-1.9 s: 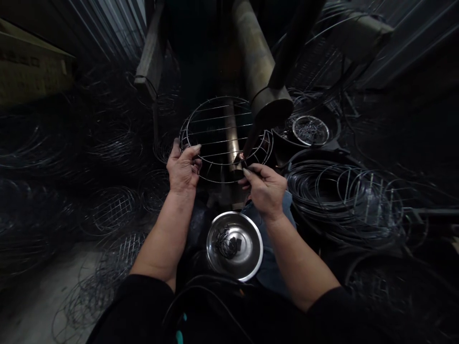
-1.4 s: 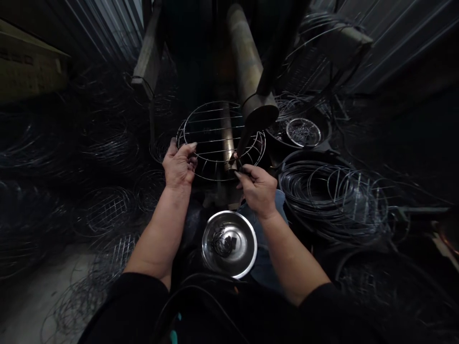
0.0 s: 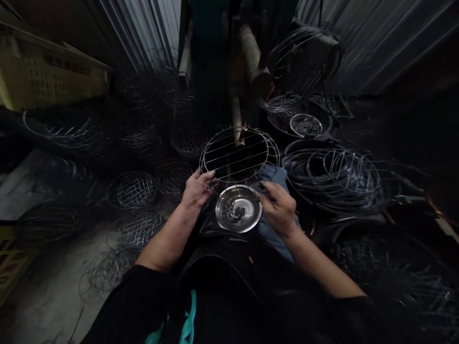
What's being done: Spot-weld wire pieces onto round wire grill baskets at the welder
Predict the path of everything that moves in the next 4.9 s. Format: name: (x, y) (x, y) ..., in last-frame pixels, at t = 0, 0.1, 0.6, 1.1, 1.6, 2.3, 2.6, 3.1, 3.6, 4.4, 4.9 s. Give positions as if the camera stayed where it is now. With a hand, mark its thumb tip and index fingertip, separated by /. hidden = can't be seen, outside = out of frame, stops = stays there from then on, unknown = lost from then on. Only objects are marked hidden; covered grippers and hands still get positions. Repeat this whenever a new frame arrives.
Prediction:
round wire grill basket: (239, 156) (240, 155) (232, 156) (231, 158) (230, 154) (200, 145) (199, 161) (210, 159) (225, 157) (229, 146) (239, 140)
left hand: (215, 171)/(208, 168) (216, 173)/(207, 171) (209, 173)/(202, 163) (206, 167)/(204, 151) (204, 162)/(201, 143) (181, 170)/(176, 161) (185, 181)/(185, 184) (198, 184)/(203, 184) (217, 183)/(212, 179) (238, 162)/(222, 146) (246, 149)/(234, 141)
right hand: (261, 192)/(255, 185) (265, 196)/(266, 184) (279, 211)/(279, 203) (271, 203)/(269, 198) (265, 188)/(265, 183) (258, 181)/(261, 177) (241, 186)/(244, 178) (232, 178)/(232, 173) (239, 156)/(242, 155) (248, 146)/(247, 146) (259, 140)/(259, 139)

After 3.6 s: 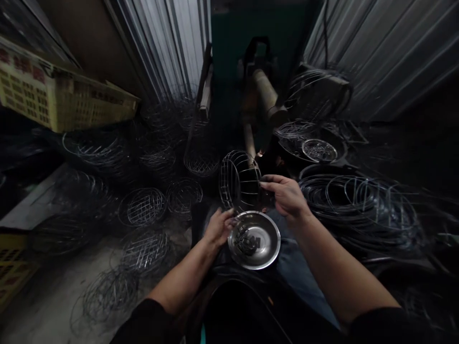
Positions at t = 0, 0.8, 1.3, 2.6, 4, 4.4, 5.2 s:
round wire grill basket: (241, 182) (245, 171) (255, 165) (257, 167) (259, 173) stops
left hand: (232, 208)/(226, 203) (254, 188)/(237, 170) (261, 174)/(249, 165) (257, 169)/(250, 167) (257, 186)/(256, 174) (256, 180)/(252, 170) (255, 180)/(254, 170)
right hand: (258, 184)/(260, 182) (265, 173)/(264, 173) (276, 166)/(275, 165) (270, 158)/(272, 160) (285, 180)/(285, 179) (280, 173)/(280, 173) (282, 173)/(282, 173)

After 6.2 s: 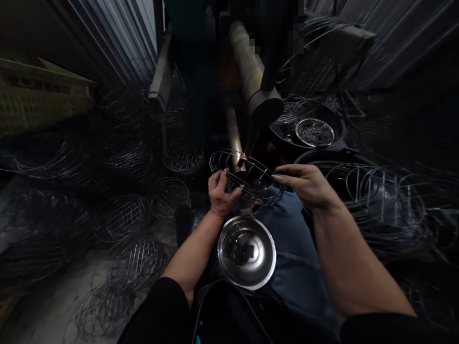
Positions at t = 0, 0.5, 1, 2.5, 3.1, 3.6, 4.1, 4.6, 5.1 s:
left hand: (241, 185)/(228, 169) (242, 185)/(226, 168) (237, 180)/(219, 167) (235, 179)/(227, 178) (234, 180)/(229, 180) (235, 180)/(231, 180) (234, 182)/(233, 183) (234, 179)/(235, 179) (236, 180)/(239, 182)
right hand: (269, 174)/(269, 170) (270, 172)/(269, 169) (259, 162)/(262, 162) (253, 160)/(256, 158) (264, 165)/(267, 162) (268, 165)/(270, 162) (261, 167)/(263, 162) (254, 159)/(258, 156) (267, 167)/(270, 164)

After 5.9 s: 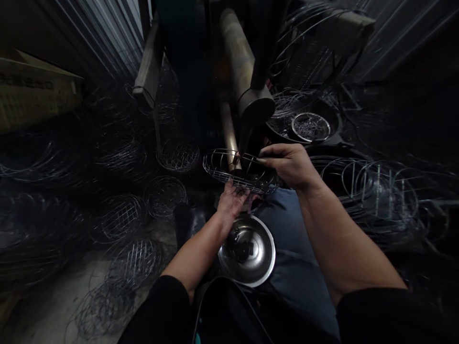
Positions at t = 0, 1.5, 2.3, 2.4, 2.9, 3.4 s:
left hand: (230, 179)/(236, 183) (242, 185)/(230, 171) (242, 184)/(226, 168) (242, 184)/(226, 168) (245, 186)/(229, 170) unknown
right hand: (255, 160)/(258, 159) (259, 172)/(263, 166) (252, 162)/(255, 161) (251, 161)/(254, 160) (268, 170)/(267, 167) (254, 163)/(257, 163)

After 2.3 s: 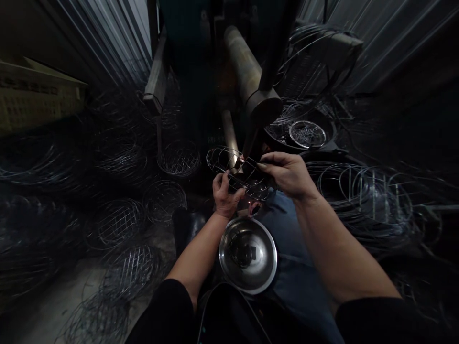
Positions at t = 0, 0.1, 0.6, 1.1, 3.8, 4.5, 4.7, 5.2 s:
round wire grill basket: (240, 174) (240, 174) (245, 177) (242, 173) outside hidden hidden hidden
round wire grill basket: (368, 192) (368, 192) (368, 192) (368, 192) (368, 192) (371, 192) (364, 191) (319, 173)
shiny steel bowl: (248, 255) (248, 255) (248, 255) (248, 255) (225, 277) (237, 260) (240, 262) (240, 261)
right hand: (256, 165)/(259, 164) (255, 163)/(257, 163) (271, 172)/(270, 170) (258, 166)/(260, 166) (232, 255)/(230, 239) (380, 206)/(410, 203) (395, 200)/(400, 199) (315, 212)/(313, 209)

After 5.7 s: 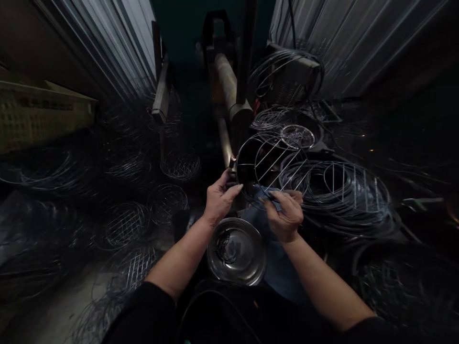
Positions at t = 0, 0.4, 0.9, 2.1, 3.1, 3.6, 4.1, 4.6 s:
round wire grill basket: (271, 168) (266, 170) (263, 169) (233, 176) (239, 161) (232, 162) (229, 165) (228, 166)
left hand: (242, 185)/(237, 169) (234, 182)/(232, 169) (238, 173)/(236, 160) unknown
right hand: (266, 197)/(267, 196) (256, 202)/(255, 202) (255, 193)/(255, 194) (236, 190)/(229, 186) (270, 180)/(272, 175) (229, 261)/(227, 257) (237, 258)/(234, 259) (232, 257)/(232, 260)

